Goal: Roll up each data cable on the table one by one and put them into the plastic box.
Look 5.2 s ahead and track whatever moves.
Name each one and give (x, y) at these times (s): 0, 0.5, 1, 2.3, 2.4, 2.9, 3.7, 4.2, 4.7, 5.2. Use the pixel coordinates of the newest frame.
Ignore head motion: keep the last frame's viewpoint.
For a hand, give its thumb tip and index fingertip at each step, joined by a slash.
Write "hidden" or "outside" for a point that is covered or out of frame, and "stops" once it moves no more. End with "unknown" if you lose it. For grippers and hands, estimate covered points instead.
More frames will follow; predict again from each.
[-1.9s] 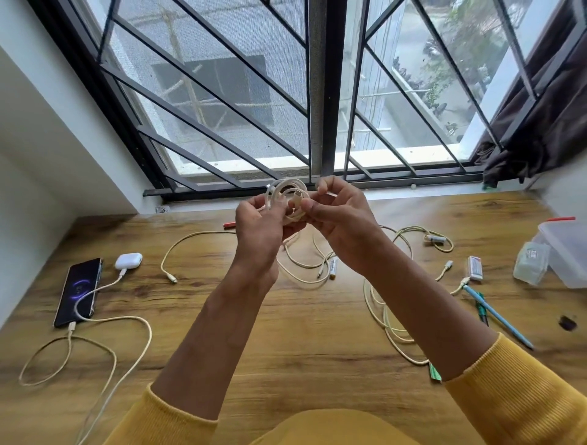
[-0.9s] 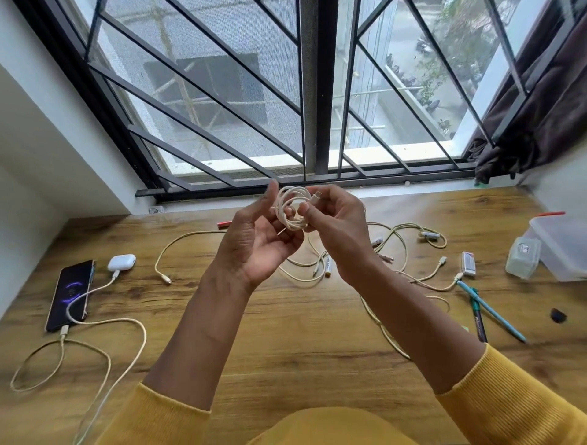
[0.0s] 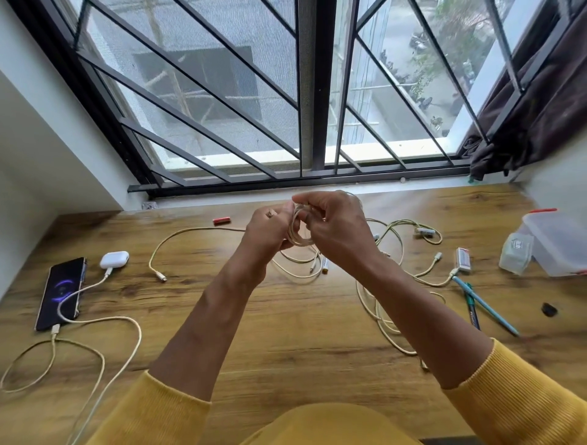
white data cable: (300, 226) (306, 238) (309, 223) (384, 226) (397, 226) (477, 236) (497, 205) (499, 192) (513, 169) (390, 193)
clear plastic box: (557, 246) (557, 246) (557, 246) (557, 246) (557, 246) (557, 246) (565, 245) (556, 245) (558, 214) (445, 217)
clear plastic lid: (560, 238) (560, 238) (560, 238) (560, 238) (560, 238) (560, 238) (569, 241) (556, 242) (553, 213) (434, 216)
left hand: (291, 202)/(305, 225) (300, 227)/(300, 229) (288, 205)/(288, 213) (376, 233)/(363, 221) (389, 235)/(378, 220) (468, 238)/(462, 230) (494, 211)/(500, 193) (514, 210)/(507, 202) (535, 185)/(524, 188) (411, 202)/(402, 200)
right hand: (302, 209)/(295, 195) (312, 226)/(306, 227) (321, 213)/(316, 220) (387, 222)/(393, 212) (400, 225)/(405, 215) (486, 232)/(485, 224) outside (586, 265)/outside (586, 243)/outside (484, 233)/(483, 215)

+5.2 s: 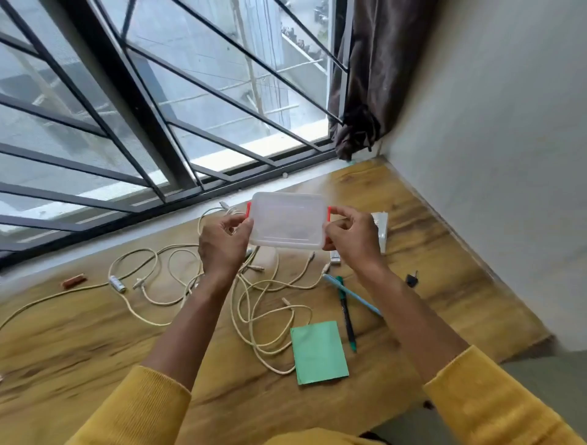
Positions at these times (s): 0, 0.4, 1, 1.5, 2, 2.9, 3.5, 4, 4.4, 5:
white data cable: (227, 211) (121, 327) (75, 382) (73, 385) (50, 371) outside outside (119, 359) (145, 366) (139, 374)
clear plastic box: (288, 223) (196, 315) (157, 362) stops
clear plastic lid: (288, 219) (196, 312) (158, 358) (160, 360) (155, 361) (61, 392) (47, 417) stops
left hand: (250, 216)/(245, 214) (147, 329)/(143, 325) (99, 387)/(105, 386) (103, 384)/(103, 379) (72, 375)/(83, 360) outside (5, 389)/outside (120, 361)/(111, 341) (150, 365)/(140, 346) (154, 370)/(125, 353)
right hand: (329, 229)/(328, 209) (244, 303)/(237, 285) (207, 334)/(194, 332) (205, 330)/(202, 307) (173, 398)/(140, 330) (55, 396)/(65, 369) (35, 404)/(58, 384) (147, 342)/(148, 336) (163, 349)/(159, 343) (154, 362)/(160, 354)

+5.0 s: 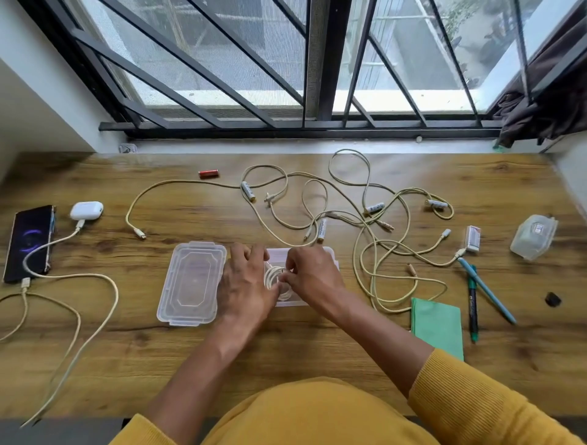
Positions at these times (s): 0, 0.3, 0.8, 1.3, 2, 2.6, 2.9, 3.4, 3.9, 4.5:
white data cable: (277, 281) (276, 280) (288, 285) stops
beige data cable: (390, 271) (390, 271) (390, 271) (358, 229) (362, 235) (395, 225) (412, 223) (438, 199) (403, 196) (460, 151)
left hand: (282, 282)/(264, 258) (280, 279)/(262, 260) (289, 240)/(286, 237) (319, 217)/(310, 217) (366, 225)/(362, 219) (402, 196)/(409, 191) (428, 191)/(431, 187) (451, 227)/(459, 219) (448, 199)/(440, 191) (437, 198)/(446, 195)
right hand: (282, 275)/(289, 270) (281, 274)/(290, 273) (316, 239)/(316, 239) (354, 215)/(350, 214) (359, 201)/(354, 210) (435, 215)/(407, 223) (471, 202)/(431, 198) (478, 164)/(477, 128) (456, 190)/(444, 223) (572, 94)/(521, 91)

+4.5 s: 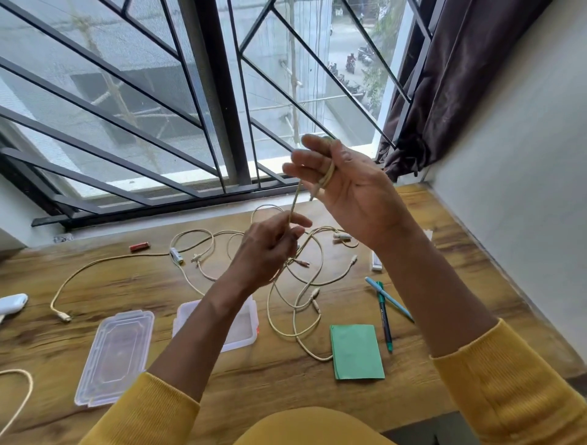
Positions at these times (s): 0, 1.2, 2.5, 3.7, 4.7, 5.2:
beige data cable: (310, 191) (282, 238) (263, 206) (298, 213) (278, 214) (270, 228)
left hand: (301, 228)/(308, 224) (215, 185)/(227, 217) (245, 181)/(253, 193) (295, 181)/(285, 186) (288, 207)/(281, 219) (249, 205)/(250, 219)
right hand: (331, 145)/(298, 148) (290, 223)/(312, 257) (273, 202)/(252, 209) (299, 187)/(280, 237) (287, 194)/(273, 227) (276, 196)/(258, 249)

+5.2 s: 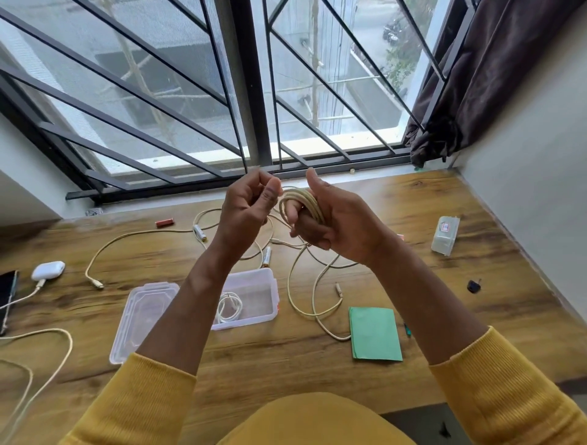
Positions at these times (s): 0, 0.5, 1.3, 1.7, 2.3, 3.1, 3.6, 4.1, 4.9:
beige data cable: (301, 204) (287, 191) (245, 200) (237, 201) (208, 226) (220, 230) (218, 236) (210, 246) (200, 247)
left hand: (277, 182)/(278, 196) (275, 212)/(273, 207) (245, 216)/(224, 191) (232, 211)/(229, 198) (210, 217)/(210, 216) (223, 230)/(217, 225) (202, 231)/(201, 226) (196, 236)/(196, 227) (183, 221)/(192, 204)
right hand: (306, 173)/(287, 225) (278, 186)/(261, 170) (234, 196)/(228, 186) (246, 175)/(220, 190) (203, 212)/(187, 224) (226, 214)/(213, 227) (224, 215)/(227, 223) (213, 230)/(212, 240) (208, 233)/(195, 240)

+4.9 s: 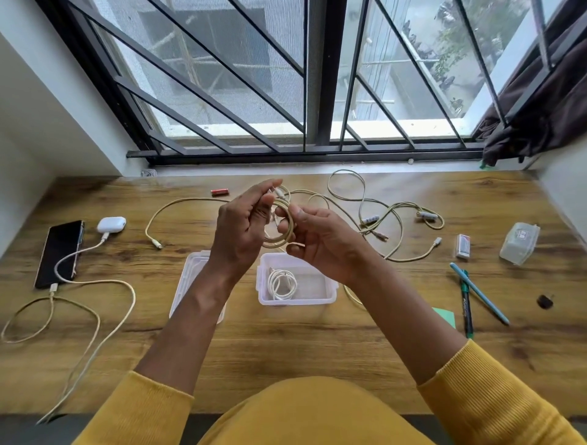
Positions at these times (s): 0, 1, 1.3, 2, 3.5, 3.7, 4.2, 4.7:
left hand: (265, 195)/(274, 178) (270, 189)/(277, 179) (285, 196)/(292, 185) (273, 201)/(264, 177) (253, 194)/(270, 207) (255, 187)/(270, 205) (259, 191)/(270, 190) (274, 205)/(281, 197)
right hand: (290, 210)/(276, 216) (277, 219)/(284, 214) (290, 209)/(296, 211) (301, 214)/(295, 202) (284, 216)/(279, 202) (282, 213)/(278, 199) (290, 211)/(288, 200) (299, 204)/(296, 195)

